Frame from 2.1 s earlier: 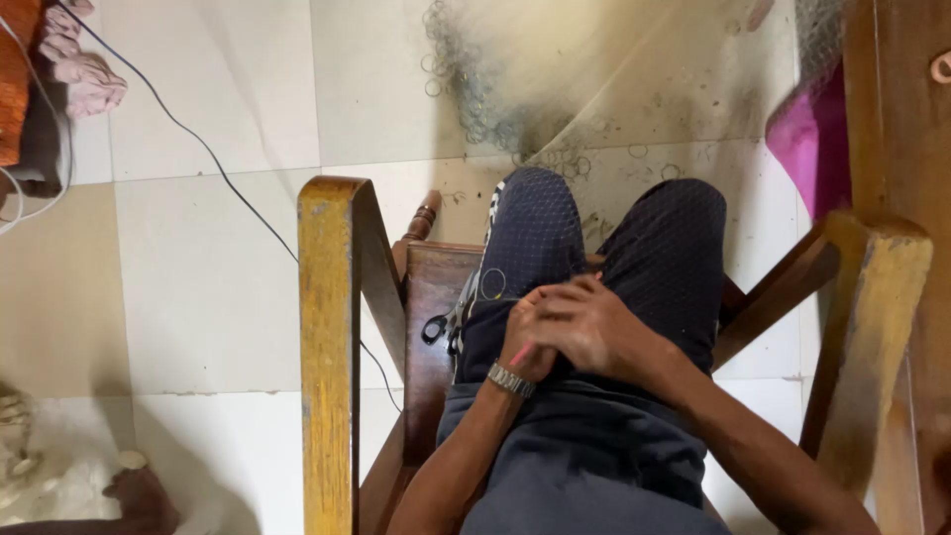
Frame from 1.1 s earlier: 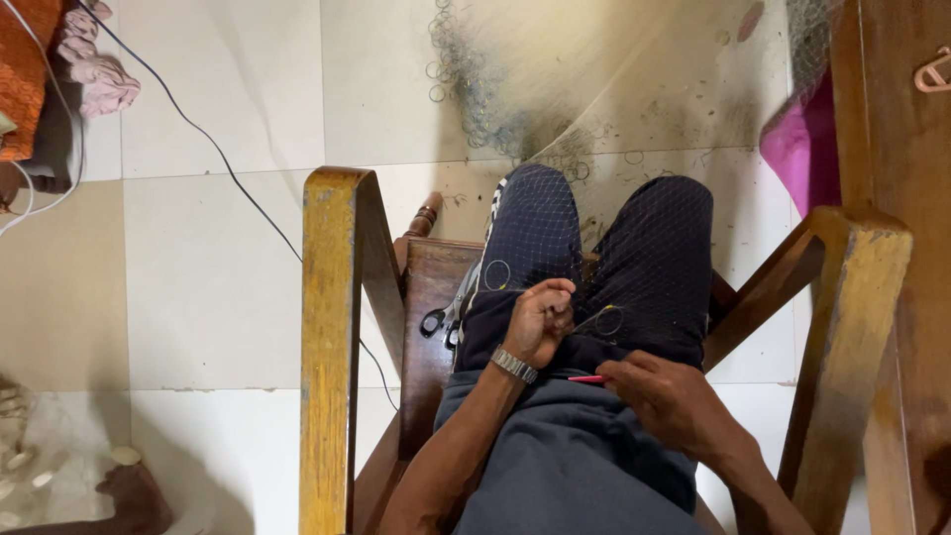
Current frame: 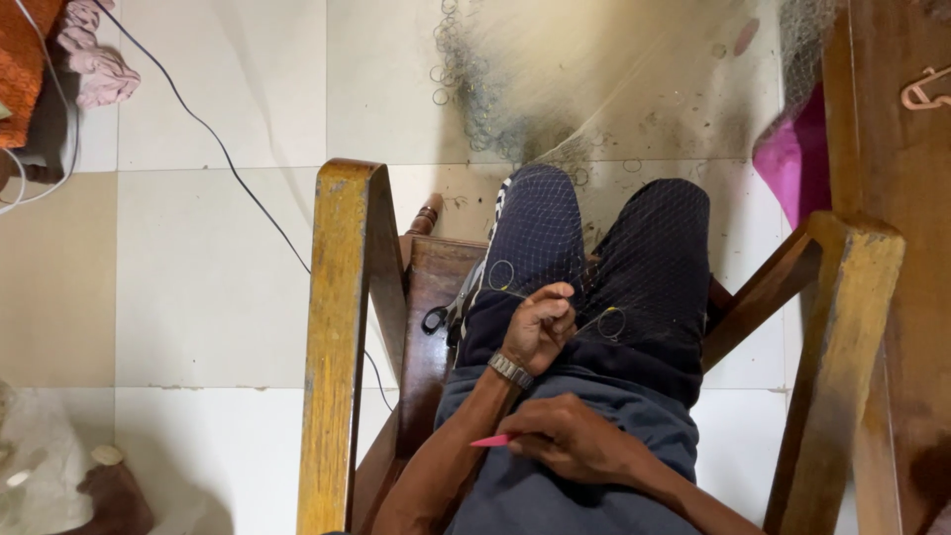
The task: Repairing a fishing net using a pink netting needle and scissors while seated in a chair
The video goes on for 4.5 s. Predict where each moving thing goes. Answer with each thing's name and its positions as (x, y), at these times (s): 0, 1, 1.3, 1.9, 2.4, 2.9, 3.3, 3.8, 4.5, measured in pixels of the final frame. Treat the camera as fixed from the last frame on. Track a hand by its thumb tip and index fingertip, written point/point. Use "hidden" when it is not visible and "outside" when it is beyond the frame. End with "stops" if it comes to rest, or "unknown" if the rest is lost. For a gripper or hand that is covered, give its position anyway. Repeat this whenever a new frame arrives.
pink netting needle: (502, 440) (578, 251) (607, 305) (567, 284) (511, 270) (618, 256) (592, 278) (521, 445) (501, 443)
left hand: (565, 306)/(569, 294) (572, 298)/(570, 301) (573, 297)/(571, 299) (576, 296)/(571, 295) (576, 289)/(574, 285) (575, 289)/(573, 286) (576, 289)/(573, 286) (574, 290)/(570, 294) (561, 313)/(564, 299)
right hand: (509, 446)/(497, 437) (587, 256)/(584, 255) (627, 309)/(617, 302) (584, 296)/(578, 278) (528, 275)/(514, 270) (620, 264)/(596, 266) (591, 288)/(582, 290) (537, 418)/(525, 425) (506, 446)/(490, 441)

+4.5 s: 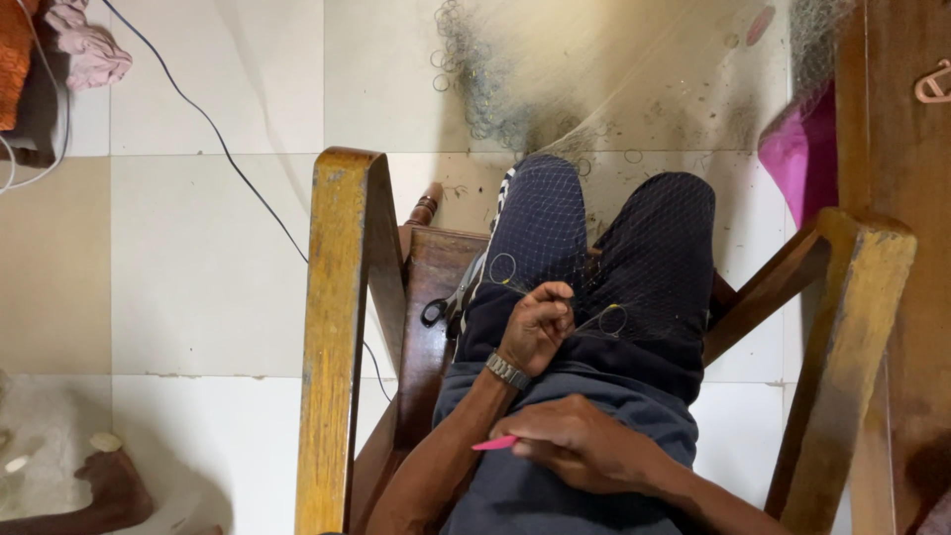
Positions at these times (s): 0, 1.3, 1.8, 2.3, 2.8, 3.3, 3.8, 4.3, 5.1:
pink netting needle: (505, 443) (610, 251) (619, 305) (408, 447) (603, 287) (597, 282) (538, 271) (509, 433) (619, 275)
left hand: (565, 308)/(568, 295) (558, 280)/(567, 286) (565, 289)/(565, 288) (565, 285)/(560, 294) (556, 270)/(568, 291) (557, 268)/(569, 289) (561, 274)/(567, 283) (561, 302)/(556, 289) (574, 299)/(574, 288)
right hand: (510, 447)/(494, 441) (630, 264)/(620, 258) (636, 316)/(631, 306) (460, 412)/(432, 417) (617, 292)/(608, 284) (613, 291)/(606, 284) (549, 280)/(550, 274) (520, 434)/(511, 430) (629, 271)/(621, 277)

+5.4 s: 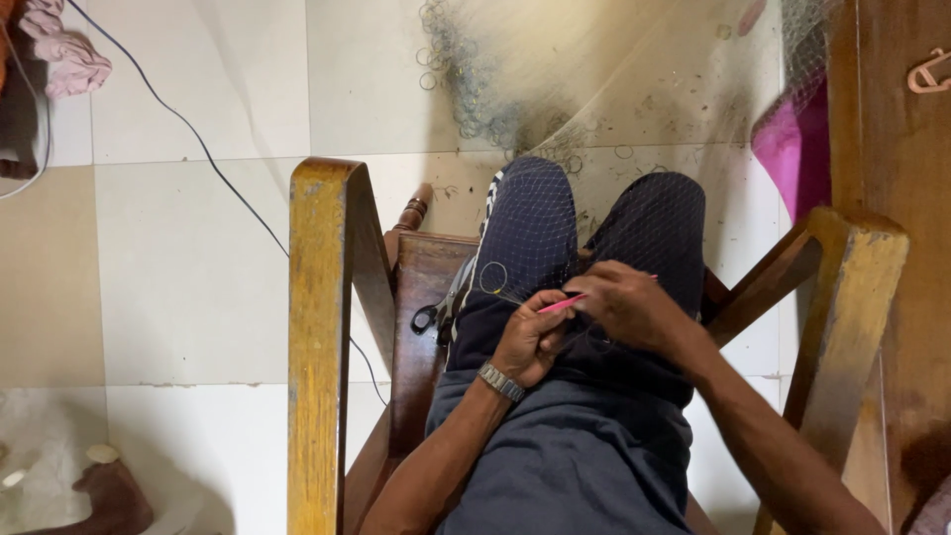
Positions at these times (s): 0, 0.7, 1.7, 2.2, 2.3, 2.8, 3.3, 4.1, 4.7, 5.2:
pink netting needle: (572, 300) (575, 296) (627, 309) (626, 253) (614, 270) (392, 367) (360, 328) (599, 255) (567, 296) (451, 403)
right hand: (575, 303)/(570, 295) (546, 320)/(543, 317) (619, 322)/(608, 322) (624, 266)/(617, 260) (610, 285)/(607, 281) (410, 366)/(390, 360) (377, 336)/(362, 329) (601, 254)/(587, 250) (582, 305)/(574, 287) (482, 377)/(458, 379)

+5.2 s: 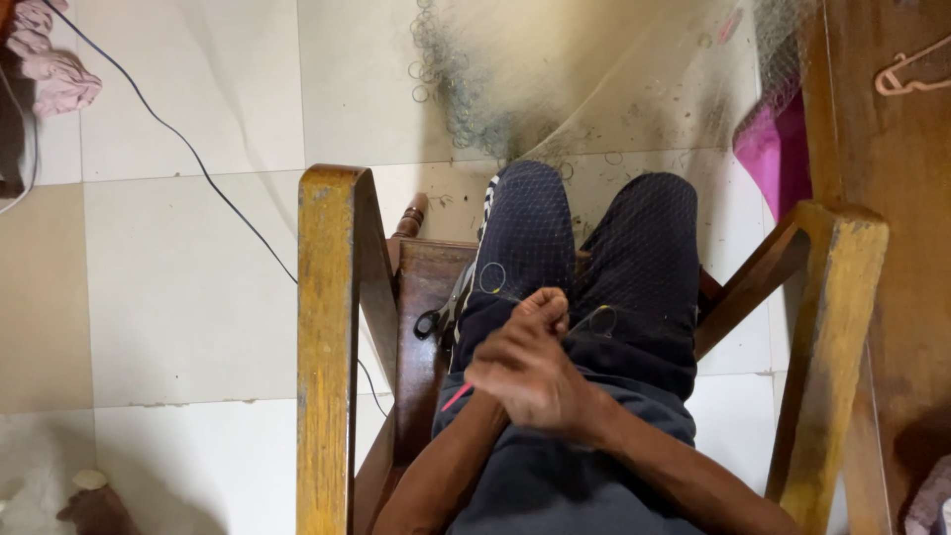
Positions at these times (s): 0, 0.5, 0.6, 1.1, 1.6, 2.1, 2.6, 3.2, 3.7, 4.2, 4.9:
pink netting needle: (462, 392) (435, 441) (426, 433) (730, 286) (609, 246) (544, 183) (544, 142) (437, 383) (582, 285) (543, 311) (538, 332)
left hand: (564, 298)/(560, 303) (546, 307)/(557, 298) (548, 310)/(558, 296) (552, 299)/(557, 288) (550, 302)/(551, 295) (554, 303)/(550, 295) (552, 303)/(548, 295) (526, 295)/(547, 295) (555, 299)/(551, 293) (547, 291)/(551, 291) (553, 291)/(553, 293)
right hand: (491, 366)/(468, 369) (463, 420)/(447, 427) (448, 417)/(438, 418) (711, 299)/(709, 297) (605, 252)/(603, 249) (552, 191)/(547, 186) (554, 154)/(547, 149) (430, 398)/(417, 394) (589, 293)/(571, 289) (563, 317)/(546, 306) (523, 343)/(509, 339)

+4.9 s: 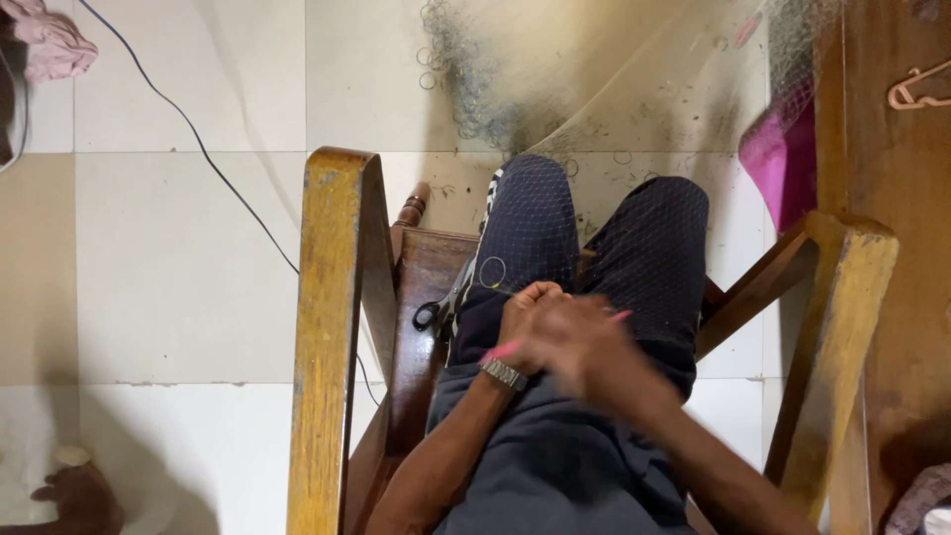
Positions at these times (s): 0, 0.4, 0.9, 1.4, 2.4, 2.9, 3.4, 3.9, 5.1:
pink netting needle: (550, 336) (610, 279) (597, 283) (606, 277) (553, 292) (504, 222) (619, 161) (621, 268) (488, 410)
right hand: (534, 347)/(519, 341) (618, 277)/(606, 279) (603, 279)/(601, 276) (612, 275)/(610, 274) (543, 303)/(543, 286) (524, 256)/(506, 245) (632, 173)/(631, 183) (622, 265)/(622, 270) (510, 390)/(499, 399)

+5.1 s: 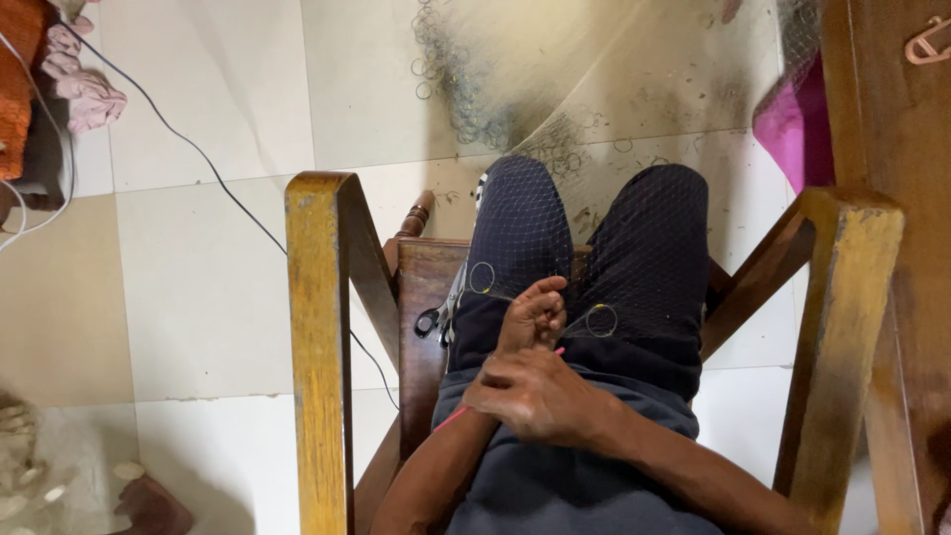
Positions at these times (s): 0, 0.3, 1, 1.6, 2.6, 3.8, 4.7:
pink netting needle: (461, 412) (458, 414) (525, 400) (423, 376) (534, 252) (563, 274) (597, 280)
right hand: (481, 390)/(472, 400) (482, 403)/(469, 407) (530, 401)/(531, 401) (430, 377)/(434, 378) (574, 262)/(579, 250) (567, 276)/(566, 267) (618, 285)/(606, 283)

